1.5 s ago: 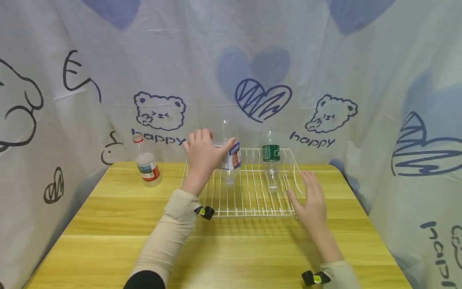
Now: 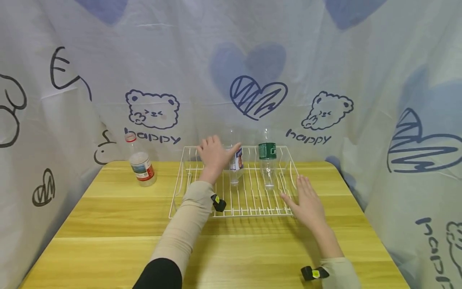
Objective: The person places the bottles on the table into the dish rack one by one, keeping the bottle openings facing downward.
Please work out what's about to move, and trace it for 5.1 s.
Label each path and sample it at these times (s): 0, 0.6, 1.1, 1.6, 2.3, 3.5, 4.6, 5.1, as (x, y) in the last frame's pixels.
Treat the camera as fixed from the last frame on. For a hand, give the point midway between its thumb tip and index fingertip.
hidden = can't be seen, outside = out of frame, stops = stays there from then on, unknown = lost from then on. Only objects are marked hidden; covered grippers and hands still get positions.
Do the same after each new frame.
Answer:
left hand: (229, 143) (228, 147) (229, 147) (229, 147) (226, 141) (190, 142) (142, 171) (143, 174)

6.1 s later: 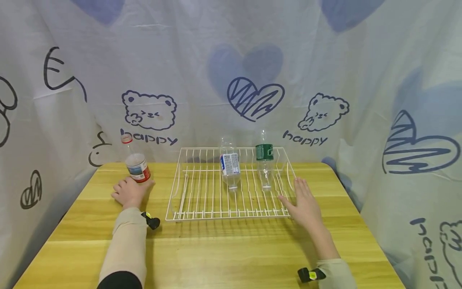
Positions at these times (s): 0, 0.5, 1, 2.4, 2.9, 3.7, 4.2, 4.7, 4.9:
clear bottle with red and white label: (136, 163) (138, 162) (134, 157) (180, 158) (208, 171) (227, 187) (230, 189) (232, 189) (234, 187)
left hand: (145, 179) (146, 177) (141, 173) (163, 167) (184, 172) (195, 177) (197, 176) (200, 174) (203, 176)

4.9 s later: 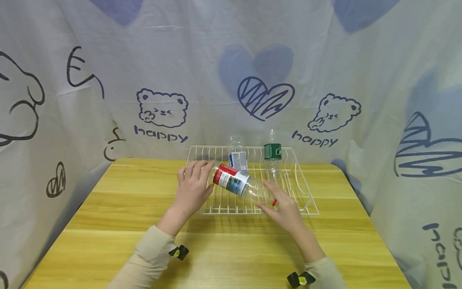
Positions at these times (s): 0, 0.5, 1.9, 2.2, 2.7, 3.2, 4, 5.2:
clear bottle with red and white label: (242, 185) (248, 177) (240, 175) (232, 170) (215, 159) (209, 155) (207, 156) (211, 156)
left hand: (212, 173) (217, 170) (213, 155) (206, 148) (195, 135) (197, 129) (204, 131) (210, 132)
right hand: (258, 191) (262, 189) (256, 191) (255, 193) (270, 191) (287, 181) (289, 183) unknown

